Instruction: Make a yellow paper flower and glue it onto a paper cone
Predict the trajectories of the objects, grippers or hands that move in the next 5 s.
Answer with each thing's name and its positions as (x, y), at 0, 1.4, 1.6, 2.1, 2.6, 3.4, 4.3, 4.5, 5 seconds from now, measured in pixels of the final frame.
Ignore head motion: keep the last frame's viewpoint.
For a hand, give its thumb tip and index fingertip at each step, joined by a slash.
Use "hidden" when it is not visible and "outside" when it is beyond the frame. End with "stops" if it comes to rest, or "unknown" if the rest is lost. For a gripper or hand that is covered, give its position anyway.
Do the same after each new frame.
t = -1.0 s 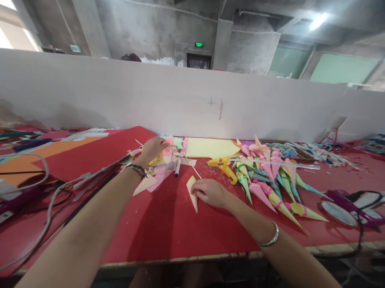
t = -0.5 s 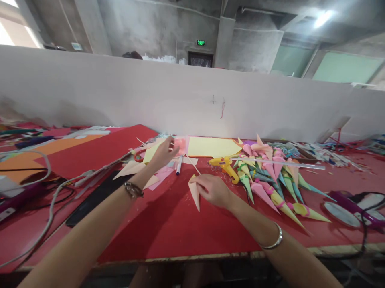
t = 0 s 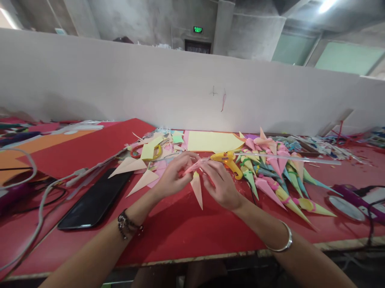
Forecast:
clear bag of pink clay: (192, 167) (192, 181) (192, 183) (190, 181) (172, 166) (183, 172) (181, 170) (179, 168) (177, 163)
small pink clay ball: hidden hidden hidden hidden hidden (196, 184) (207, 173) (208, 172) (200, 173)
left hand: (193, 171)/(187, 174) (194, 164)/(193, 166) (195, 166)/(195, 167) (190, 161)/(189, 164) (168, 152)/(167, 153) (183, 156)/(181, 160) (179, 155)/(177, 158) (175, 153)/(174, 157) (185, 163)/(186, 155)
right hand: (206, 177)/(197, 164) (193, 190)/(191, 187) (191, 193)/(190, 191) (197, 190)/(197, 195) (201, 173)/(195, 169) (191, 192)/(183, 182) (208, 171)/(204, 167) (211, 172)/(208, 173) (201, 172)/(195, 169)

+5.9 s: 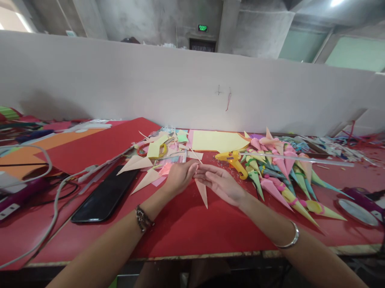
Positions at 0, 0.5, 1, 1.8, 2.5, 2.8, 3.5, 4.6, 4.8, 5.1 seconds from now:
small pink clay ball: hidden hidden (204, 170) (204, 172) (207, 174) (209, 176) (212, 168) (218, 164) hidden hidden
left hand: (197, 164)/(199, 170) (202, 170)/(204, 166) (207, 174)/(205, 171) (209, 173)/(203, 174) (209, 173)/(203, 179) (208, 175)/(205, 180) (196, 160)/(198, 156) (185, 151)/(185, 165) (190, 155)/(191, 165) (191, 156)/(196, 162)
right hand: (206, 174)/(200, 168) (211, 170)/(208, 164) (206, 172)/(207, 166) (205, 176)/(202, 174) (206, 177)/(204, 177) (207, 178)/(204, 178) (209, 171)/(209, 168) (216, 165)/(209, 164) (209, 174)/(205, 180) (210, 172)/(201, 170)

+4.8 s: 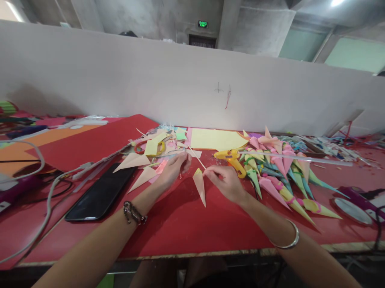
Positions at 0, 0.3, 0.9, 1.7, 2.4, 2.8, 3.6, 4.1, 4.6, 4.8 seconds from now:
peach paper cone with yellow insert: (200, 185) (200, 185) (200, 185) (200, 185) (200, 185) (200, 185) (200, 185) (201, 181) (202, 176) (202, 176)
small pink clay ball: hidden hidden hidden (208, 170) (207, 167) (208, 169) (206, 171) (209, 168) (211, 164) (215, 161)
left hand: (188, 153)/(188, 163) (189, 154)/(194, 160) (191, 156)/(193, 162) (193, 158)/(194, 165) (193, 158)/(195, 164) (193, 158)/(195, 165) (187, 156)/(197, 159) (202, 182)/(200, 161) (197, 182)/(200, 179) (196, 181)/(196, 180)
right hand: (207, 172)/(203, 178) (208, 170)/(199, 168) (206, 172)/(202, 176) (206, 171)/(202, 171) (209, 167)/(203, 166) (209, 168)/(203, 171) (206, 174)/(201, 173) (208, 172)/(203, 170) (212, 167)/(206, 165) (215, 164)/(209, 160)

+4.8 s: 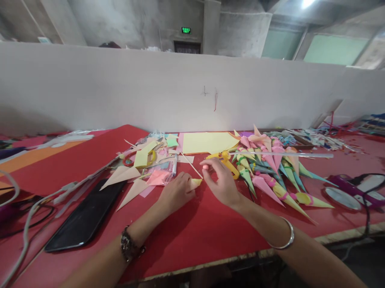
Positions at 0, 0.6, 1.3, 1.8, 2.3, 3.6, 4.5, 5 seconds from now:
peach paper cone with yellow insert: (194, 184) (190, 181) (188, 179) (188, 178) (188, 178) (183, 175) (180, 172) (184, 170)
small pink clay ball: (205, 167) (206, 168) (205, 168) (204, 165) (203, 166) (196, 163) (177, 155) (190, 155)
left hand: (191, 189)/(190, 187) (193, 184)/(194, 186) (190, 183)/(191, 185) (189, 182)/(190, 182) (188, 181)/(191, 181) (187, 180)/(190, 179) (194, 176)/(199, 171) (197, 173)/(193, 181)
right hand: (205, 170)/(199, 167) (205, 170)/(203, 169) (205, 170)/(201, 169) (206, 167)/(202, 164) (205, 169)/(201, 165) (198, 183)/(194, 157) (198, 179)/(191, 177) (198, 177)/(192, 173)

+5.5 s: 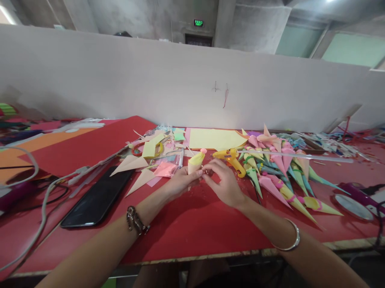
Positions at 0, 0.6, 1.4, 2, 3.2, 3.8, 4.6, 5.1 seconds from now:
peach paper cone with yellow insert: (193, 164) (194, 164) (195, 165) (194, 165) (196, 167) (200, 170) stops
small pink clay ball: (200, 149) (202, 150) (204, 151) (203, 151) (206, 153) (210, 156) stops
right hand: (204, 174)/(201, 176) (217, 165)/(212, 165) (208, 173)/(216, 177) (212, 165)/(204, 167) (214, 164)/(208, 163) (209, 171)/(205, 170) stops

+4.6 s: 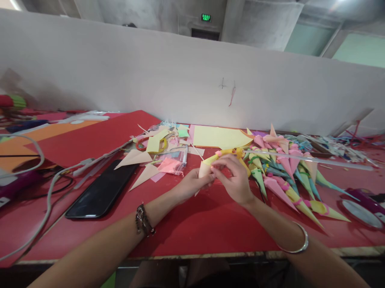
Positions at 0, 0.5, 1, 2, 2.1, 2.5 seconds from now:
peach paper cone with yellow insert: (205, 168) (204, 168) (204, 169) (199, 161) stops
small pink clay ball: (218, 153) (218, 153) (218, 154) (207, 146) (207, 145) (205, 143)
left hand: (217, 175)/(210, 183) (216, 174)/(209, 181) (218, 178)/(209, 183) (211, 167)/(205, 173) (212, 168)/(206, 173) (210, 165)/(205, 170)

